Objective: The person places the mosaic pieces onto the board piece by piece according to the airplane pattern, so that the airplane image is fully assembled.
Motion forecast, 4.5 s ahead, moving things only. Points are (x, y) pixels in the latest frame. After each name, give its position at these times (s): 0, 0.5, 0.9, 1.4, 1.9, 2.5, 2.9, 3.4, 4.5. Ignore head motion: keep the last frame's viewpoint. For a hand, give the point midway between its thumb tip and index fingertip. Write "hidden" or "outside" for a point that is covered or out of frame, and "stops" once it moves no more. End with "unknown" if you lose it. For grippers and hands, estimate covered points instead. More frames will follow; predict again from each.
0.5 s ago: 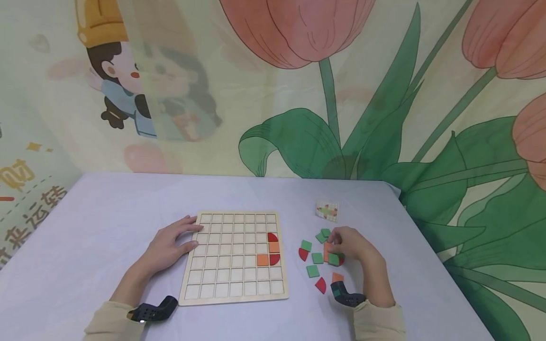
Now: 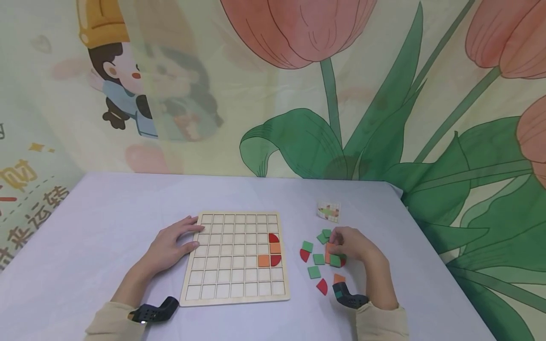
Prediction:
orange square tile: (329, 248) (329, 241) (305, 223) (268, 230) (266, 241) (266, 245) (264, 248) stops
right hand: (330, 250) (325, 241) (304, 225) (266, 231) (264, 239) (266, 244) (264, 246) (263, 248) (263, 251)

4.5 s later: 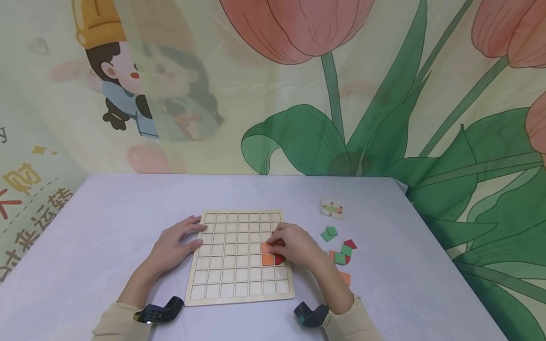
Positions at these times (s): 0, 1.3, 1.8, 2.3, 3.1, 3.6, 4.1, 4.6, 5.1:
green square tile: (332, 230) (332, 230) (332, 230) (330, 231) (330, 229) (317, 224) (293, 229) (280, 235) (266, 243)
right hand: (267, 250) (313, 221) (332, 229) (332, 232) (331, 229) (316, 226) (293, 232) (278, 238) (264, 245)

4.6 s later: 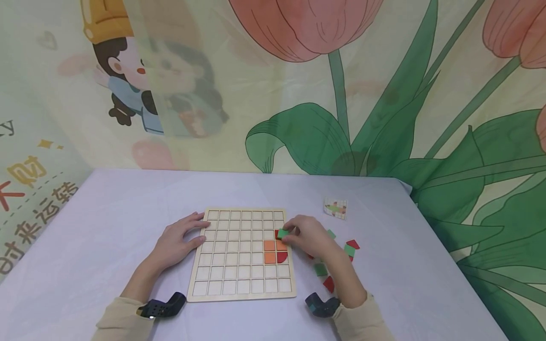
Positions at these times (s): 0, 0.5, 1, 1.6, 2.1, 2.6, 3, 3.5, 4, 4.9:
green square tile: (283, 234) (270, 242) (262, 245) (259, 246) stops
right hand: (281, 237) (267, 244) (261, 246) (258, 247) (256, 247) (256, 247) (256, 248) (255, 248) (256, 248) (259, 251)

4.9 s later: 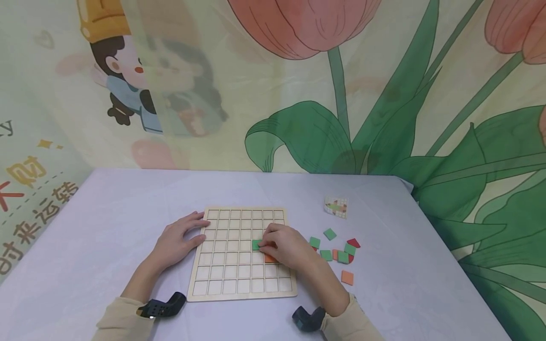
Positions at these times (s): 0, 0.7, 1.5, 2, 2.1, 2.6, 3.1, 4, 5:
green square tile: (329, 234) (329, 234) (321, 229) (313, 228) (313, 228) (311, 227) (294, 230) (263, 252) (257, 258)
right hand: (259, 251) (319, 224) (317, 232) (312, 230) (312, 230) (310, 230) (293, 234) (261, 254) (257, 261)

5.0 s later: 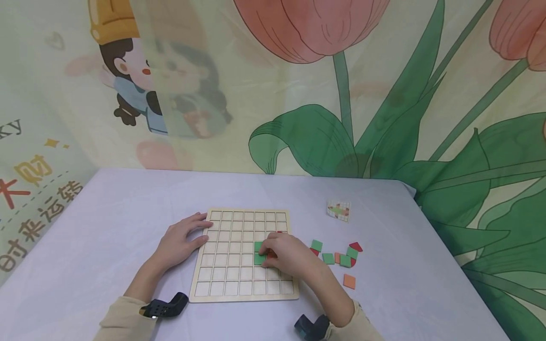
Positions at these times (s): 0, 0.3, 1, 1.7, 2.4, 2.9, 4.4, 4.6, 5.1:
green square tile: (317, 245) (317, 245) (317, 245) (317, 245) (316, 243) (309, 236) (270, 228) (257, 229) (256, 240)
right hand: (259, 263) (260, 264) (261, 265) (305, 241) (313, 246) (307, 240) (269, 228) (259, 229) (257, 238)

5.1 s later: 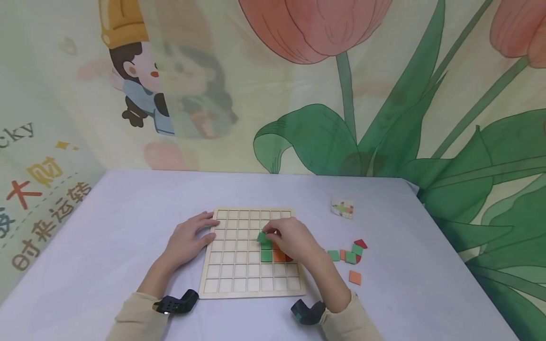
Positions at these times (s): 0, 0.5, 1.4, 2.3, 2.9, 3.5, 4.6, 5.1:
green square tile: (263, 238) (258, 239) (255, 244) stops
right hand: (263, 236) (259, 239) (255, 242) stops

